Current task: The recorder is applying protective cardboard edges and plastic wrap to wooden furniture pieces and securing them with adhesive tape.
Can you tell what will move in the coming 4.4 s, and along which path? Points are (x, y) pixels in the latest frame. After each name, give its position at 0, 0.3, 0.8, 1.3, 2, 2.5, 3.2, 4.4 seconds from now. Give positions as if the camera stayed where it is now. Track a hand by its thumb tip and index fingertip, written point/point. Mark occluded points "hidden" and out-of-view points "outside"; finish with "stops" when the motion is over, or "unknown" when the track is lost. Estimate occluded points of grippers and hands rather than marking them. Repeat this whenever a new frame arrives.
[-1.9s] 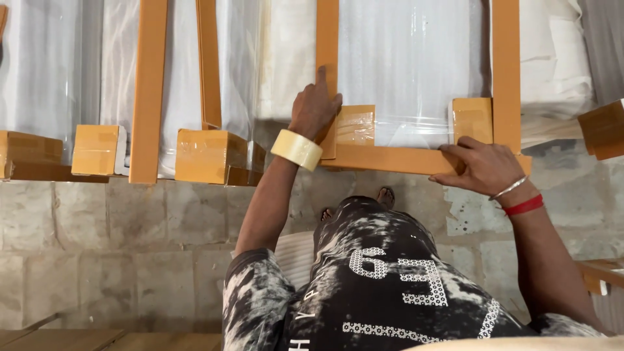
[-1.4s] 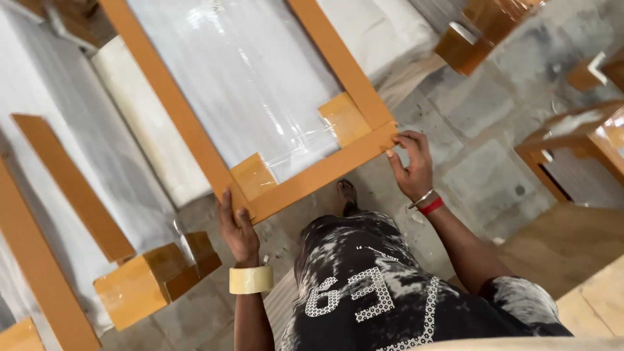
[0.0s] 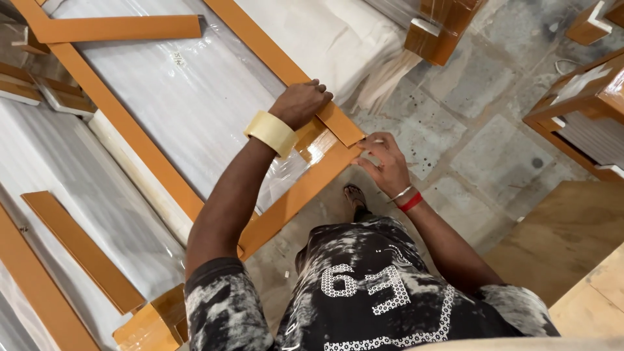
roll of clear packing tape: (270, 134) (270, 165) outside (233, 341) (226, 347) (200, 274) (164, 175) (448, 62)
short orange cardboard edge protector: (297, 198) (294, 200) (260, 215) (245, 234) (252, 232) (264, 213) (255, 180) (342, 122)
long orange cardboard edge protector: (255, 41) (259, 66) (309, 77) (312, 63) outside stops
long orange cardboard edge protector: (112, 109) (112, 109) (72, 275) (136, 256) (91, 47) stops
left hand: (318, 103)/(321, 97) (311, 124)/(318, 104) (240, 277)/(211, 251) (249, 274)/(222, 258) (241, 270)/(220, 257) (235, 257)/(223, 246) (246, 133)/(247, 132) (449, 50)/(437, 39)
right hand: (353, 162)/(361, 139) (344, 162)/(349, 128) (345, 143)/(338, 125) (331, 151)/(326, 132) (282, 205)/(302, 202) (287, 166)/(301, 166) (284, 135)/(302, 135) (425, 81)/(460, 65)

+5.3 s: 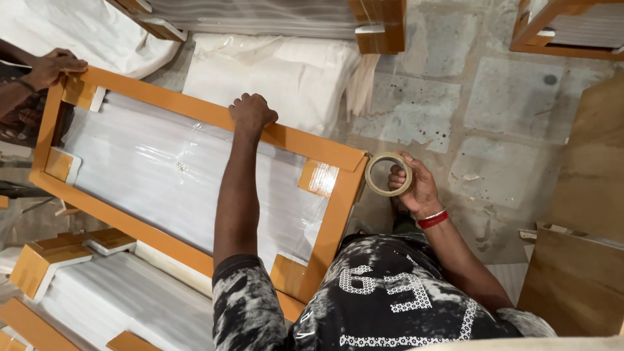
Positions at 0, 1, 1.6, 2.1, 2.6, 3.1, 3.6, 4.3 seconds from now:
roll of clear packing tape: (388, 175) (391, 182) (391, 187) (392, 187) (399, 182) (434, 139) (411, 159) (348, 265)
left hand: (266, 117)/(261, 111) (333, 136)/(321, 143) (328, 141)/(319, 142) (395, 145)/(370, 164) (407, 149)/(376, 165) (394, 204)/(391, 180) (353, 230)/(351, 206) (362, 212)/(358, 194)
right hand: (409, 158)/(399, 155) (411, 169)/(403, 171) (411, 175)/(402, 175) (418, 174)/(404, 177) (419, 170)/(407, 174) (460, 131)/(444, 134) (437, 147)/(427, 149) (367, 250)/(361, 251)

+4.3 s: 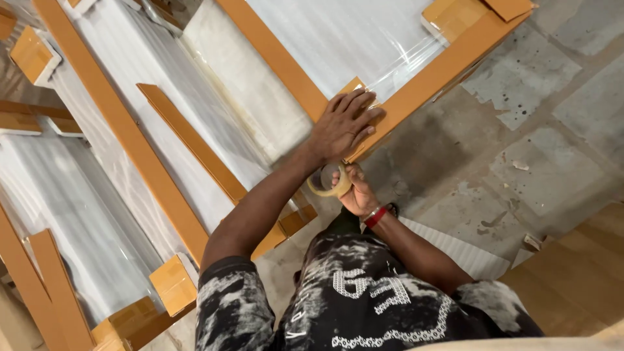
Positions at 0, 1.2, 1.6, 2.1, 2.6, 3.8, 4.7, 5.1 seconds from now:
roll of clear packing tape: (329, 178) (220, 56) (183, 1) outside outside outside hidden hidden
left hand: (375, 128)/(380, 108) (211, 57)/(217, 62) (178, 5)/(176, 10) (187, 0)/(178, 11) outside (363, 178)/(338, 157) (359, 174)/(332, 153) (360, 176)/(333, 153)
right hand: (355, 173)/(348, 171) (360, 154)/(356, 161) (357, 146)/(352, 157) (354, 144)/(350, 154) (355, 137)/(351, 148) (357, 148)/(354, 159) (357, 157)/(357, 165) (358, 157)/(360, 161)

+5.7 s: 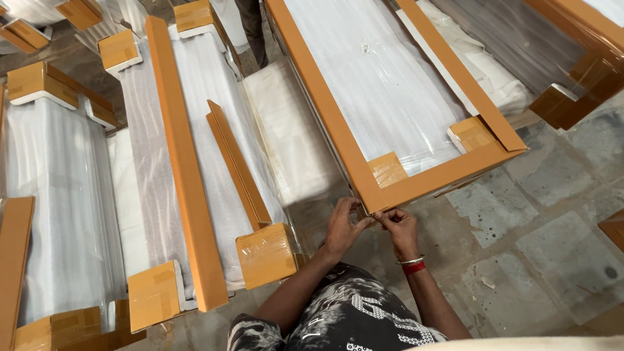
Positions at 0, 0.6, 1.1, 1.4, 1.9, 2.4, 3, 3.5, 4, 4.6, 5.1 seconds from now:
roll of clear packing tape: (282, 12) (282, 12) (282, 12) (282, 12) (282, 12) (282, 12) (282, 12) (282, 12) (282, 12) (364, 15) (383, 46)
left hand: (373, 220)/(359, 201) (334, 141)/(320, 143) (288, 55)/(280, 58) (273, 41)/(263, 43) (291, 65)/(279, 61) (439, 215)/(435, 176) (430, 207)/(420, 168) (434, 211)/(424, 172) (435, 212)/(425, 177) (422, 193)/(425, 174) (422, 202)/(418, 172)
right hand: (376, 213)/(378, 217) (373, 210)/(377, 216) (371, 239)/(372, 243) (382, 268)/(384, 268) (374, 257)/(373, 259) (352, 264)/(339, 251) (461, 143)/(451, 150) (416, 57)/(407, 68) (384, 17)/(380, 27) (382, 23)/(376, 28) (391, 34)/(386, 37)

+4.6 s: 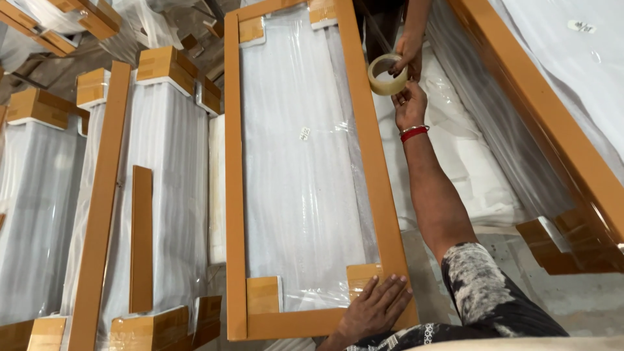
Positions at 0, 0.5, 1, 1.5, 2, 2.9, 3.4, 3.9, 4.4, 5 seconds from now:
roll of clear packing tape: (387, 74) (395, 124) (435, 318) outside outside outside outside outside outside outside
left hand: (401, 309)/(409, 289) (399, 319)/(404, 281) (394, 331)/(388, 281) (384, 335)/(387, 287) (380, 344)/(380, 338) (359, 327)/(364, 322) (362, 323)/(368, 319) (356, 330)/(368, 323) (359, 323)/(365, 318) (371, 318)/(372, 309)
right hand: (411, 78)/(406, 78) (414, 103)/(409, 101) (447, 275)/(442, 279) (398, 326)/(384, 320) (375, 345)/(363, 335) (356, 350)/(348, 337) (358, 340)/(346, 329) (350, 333)/(338, 327) (363, 337)/(346, 328) outside/(324, 350)

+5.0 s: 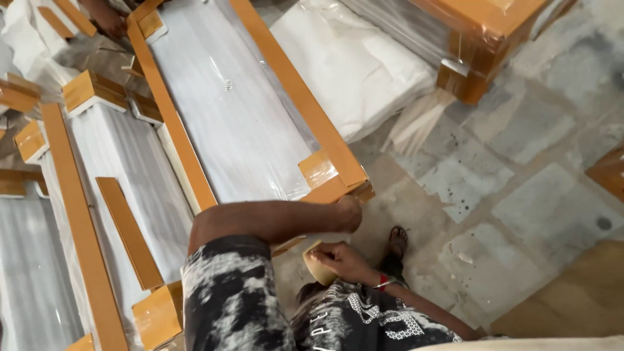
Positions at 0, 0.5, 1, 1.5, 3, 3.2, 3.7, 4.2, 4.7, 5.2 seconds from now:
roll of clear packing tape: (319, 264) (336, 237) (306, 222) (298, 220) (354, 201) (346, 200) (342, 197) (333, 209) (354, 217) (383, 182)
left hand: (349, 221)/(349, 215) (338, 236)/(330, 226) (227, 264)/(234, 268) (277, 245)/(280, 247) (186, 262)/(192, 279) (237, 238)/(208, 254) (345, 218)/(319, 199) (335, 231)/(322, 216) (336, 207)/(334, 204) (344, 208)/(343, 206)
right hand: (317, 255)/(311, 253) (338, 260)/(327, 216) (321, 234)/(299, 221) (313, 233)/(291, 223) (340, 198)/(346, 199) (334, 199)/(340, 199) (343, 193)/(338, 194) (327, 209)/(324, 207) (340, 215)/(334, 215) (371, 183)/(365, 180)

